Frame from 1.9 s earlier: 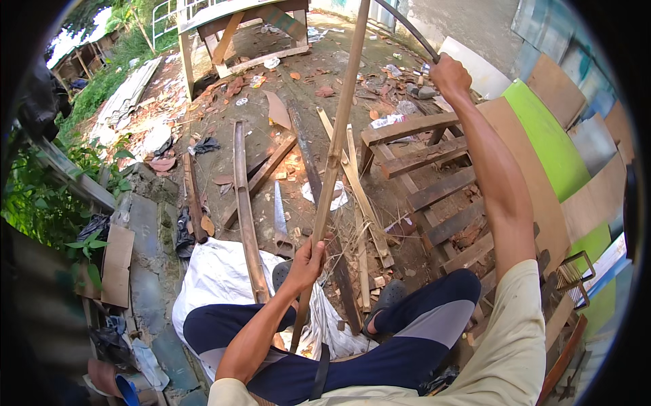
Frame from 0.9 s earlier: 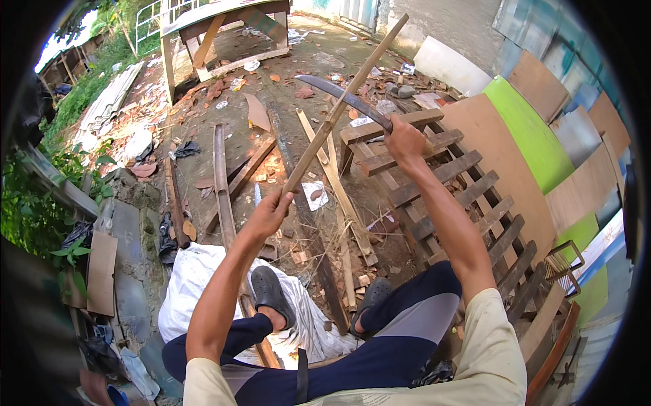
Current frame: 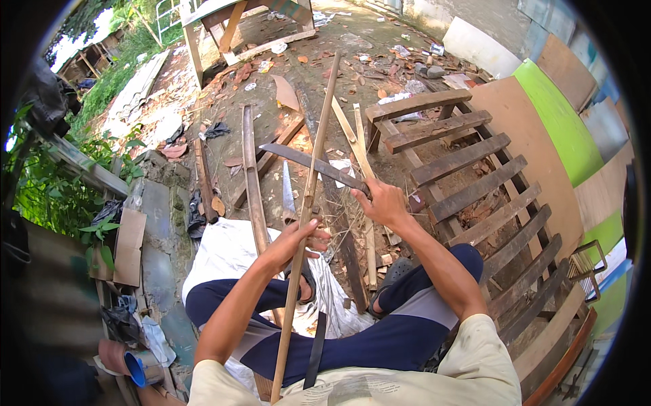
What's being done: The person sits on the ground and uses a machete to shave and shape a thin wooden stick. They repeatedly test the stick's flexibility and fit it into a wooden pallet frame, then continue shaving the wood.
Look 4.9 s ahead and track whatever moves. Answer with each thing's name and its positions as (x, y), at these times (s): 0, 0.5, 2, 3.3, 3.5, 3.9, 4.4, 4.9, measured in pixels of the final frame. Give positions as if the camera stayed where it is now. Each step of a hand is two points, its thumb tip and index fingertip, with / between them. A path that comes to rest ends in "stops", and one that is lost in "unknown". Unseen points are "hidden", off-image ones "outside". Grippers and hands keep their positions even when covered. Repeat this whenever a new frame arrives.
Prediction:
machete: (325, 168) (315, 217) (303, 236) (318, 216) (336, 194) (344, 165) (380, 113) (400, 89)
long thin bamboo strip: (308, 201) (320, 213) (308, 232) (305, 241) (311, 238) (312, 231) (323, 229) (315, 225)
left hand: (313, 219)/(322, 225) (329, 229)/(333, 229) (315, 249)/(311, 259) (312, 254)/(317, 255) (312, 261)/(317, 262) (312, 258)/(317, 259) (314, 263)/(321, 262) (304, 270)/(313, 268)
right hand: (354, 191)/(366, 186) (349, 227)/(363, 216) (337, 247)/(353, 239) (343, 228)/(360, 224) (357, 209)/(375, 209) (372, 180)/(389, 178) (400, 128)/(415, 131) (410, 103)/(424, 114)

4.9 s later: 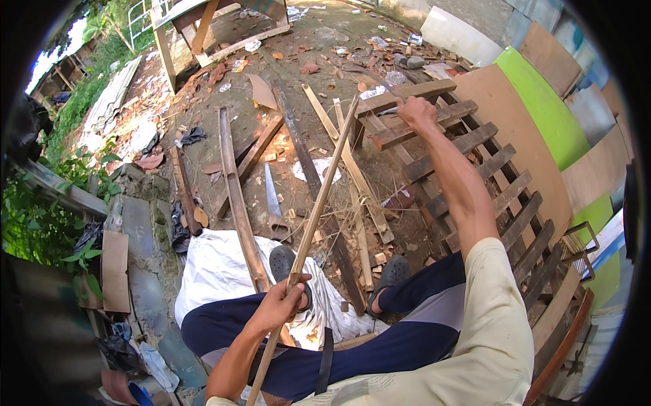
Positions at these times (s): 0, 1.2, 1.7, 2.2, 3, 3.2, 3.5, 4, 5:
machete: (384, 84) (331, 176) (385, 138) (338, 188) (378, 163) (397, 153) (403, 150) (404, 151) (348, 184)
long thin bamboo strip: (307, 236) (301, 245) (303, 244) (307, 239) (339, 238) (350, 231) (346, 237) (318, 224) (323, 232)
left hand: (302, 286)/(310, 281) (303, 271)/(301, 267) (298, 250)/(316, 256) (301, 219)/(315, 226) (324, 227)/(348, 242) (337, 271)/(342, 278) (330, 266)/(338, 271) (309, 229)/(322, 226) (315, 177)/(324, 178)
right hand: (396, 99)/(410, 109) (362, 194)/(380, 195) (394, 163)/(402, 182) (339, 248)/(350, 245) (349, 206)/(358, 205) (362, 190)/(373, 188) (371, 183)/(381, 186) (374, 190)/(381, 192) (330, 246)/(334, 237)

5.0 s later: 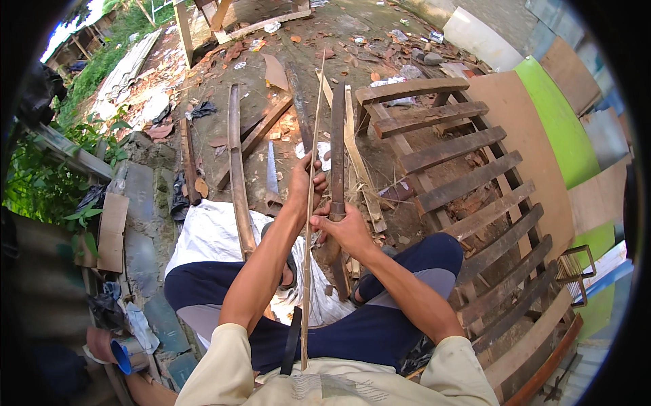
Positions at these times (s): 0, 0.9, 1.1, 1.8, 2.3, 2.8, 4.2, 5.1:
machete: (338, 162) (332, 155) (322, 181) (282, 236) (287, 218) (280, 232) (307, 157) (269, 248)
long thin bamboo strip: (309, 208) (312, 191) (297, 182) (295, 182) (293, 178) (295, 175) (275, 192) (276, 189)
left hand: (309, 154)/(318, 156) (304, 260)/(319, 258) (295, 234)/(299, 239) (302, 249)/(293, 219) (298, 249)/(293, 230) (296, 249)/(293, 231) (257, 275)/(258, 251) (258, 274)/(263, 250)
right hand: (311, 221)/(318, 214) (318, 195)/(326, 196) (323, 203)/(340, 205) (313, 246)/(330, 238) (314, 235)/(334, 232) (312, 239)/(334, 235) (327, 165)/(348, 169) (305, 244)/(327, 239)

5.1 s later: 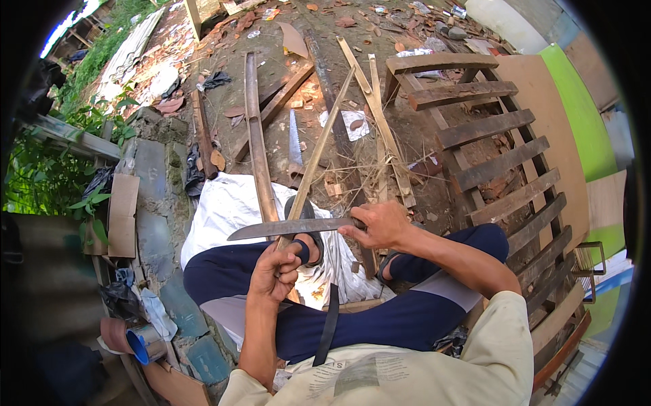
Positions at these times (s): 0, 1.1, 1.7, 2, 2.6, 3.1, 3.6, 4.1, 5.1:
machete: (303, 225) (313, 198) (345, 151) (347, 138) (320, 169) (361, 133) (324, 164) (327, 210) (313, 234)
long thin bamboo strip: (314, 160) (317, 163) (321, 165) (317, 169) (310, 166) (313, 173) (315, 173) (329, 173) (328, 177)
left hand: (294, 257)/(298, 228) (293, 266)/(302, 233) (286, 260)/(297, 242) (283, 268)/(295, 250) (287, 268)/(297, 250) (280, 289)/(288, 269) (280, 278)/(291, 259) (301, 272)/(311, 253) (295, 272)/(313, 251)
right hand: (344, 222)/(365, 216) (347, 206)/(368, 202) (367, 163)/(385, 171) (365, 153)/(385, 155) (353, 165)/(370, 161) (369, 131)/(387, 133) (351, 170)/(370, 167) (361, 223)/(381, 217) (353, 230)/(375, 224)

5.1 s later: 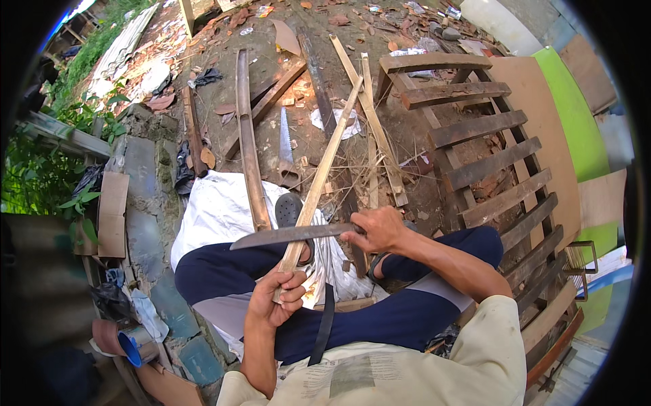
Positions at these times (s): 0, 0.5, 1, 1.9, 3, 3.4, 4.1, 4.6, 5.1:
machete: (305, 232) (322, 198) (336, 166) (302, 249) (311, 223) (308, 223) (335, 156) (329, 105) (344, 145)
long thin bamboo strip: (321, 175) (321, 175) (320, 181) (326, 177) (324, 169) (323, 174) (315, 187) (315, 180) (320, 189)
left hand: (288, 271)/(306, 250) (286, 275)/(304, 253) (293, 268)/(302, 249) (303, 274)/(301, 247) (298, 270)/(296, 240) (294, 276)/(291, 245) (269, 308)/(268, 274) (274, 299)/(278, 283) (288, 266)/(291, 277)
right hand: (345, 228)/(368, 222) (356, 209)/(375, 207) (362, 183)/(381, 188) (345, 253)/(365, 244) (347, 237)/(368, 228) (351, 218)/(372, 213) (362, 167)/(381, 168) (360, 126)/(380, 131) (372, 161)/(391, 167)

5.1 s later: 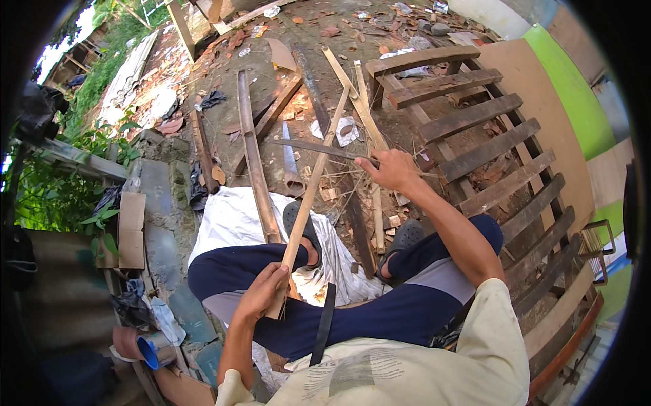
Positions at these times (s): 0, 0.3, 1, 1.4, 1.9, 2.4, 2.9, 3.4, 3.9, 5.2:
machete: (331, 150) (324, 173) (333, 163) (339, 155) (328, 158) (304, 229) (296, 232) (297, 229) (310, 192) (340, 136)
long thin bamboo strip: (310, 193) (310, 192) (302, 208) (299, 220) (282, 181) (297, 157) (303, 166) (308, 170) (311, 172) (275, 149)
left hand: (285, 266)/(290, 276) (288, 244)/(294, 258) (290, 284)/(290, 274) (283, 307)/(279, 291) (294, 230)/(289, 223) (306, 238)/(303, 228) (316, 248)/(301, 220) (317, 256)/(311, 229) (313, 258)/(312, 226) (277, 166)/(290, 168)
right hand: (357, 162)/(379, 166) (351, 181)/(371, 182) (360, 174)/(376, 174) (364, 159)/(381, 160) (360, 172)/(384, 167) (340, 234)/(357, 221) (330, 236)/(351, 224) (333, 232)/(357, 220) (344, 201)/(366, 194) (347, 199)/(359, 201)

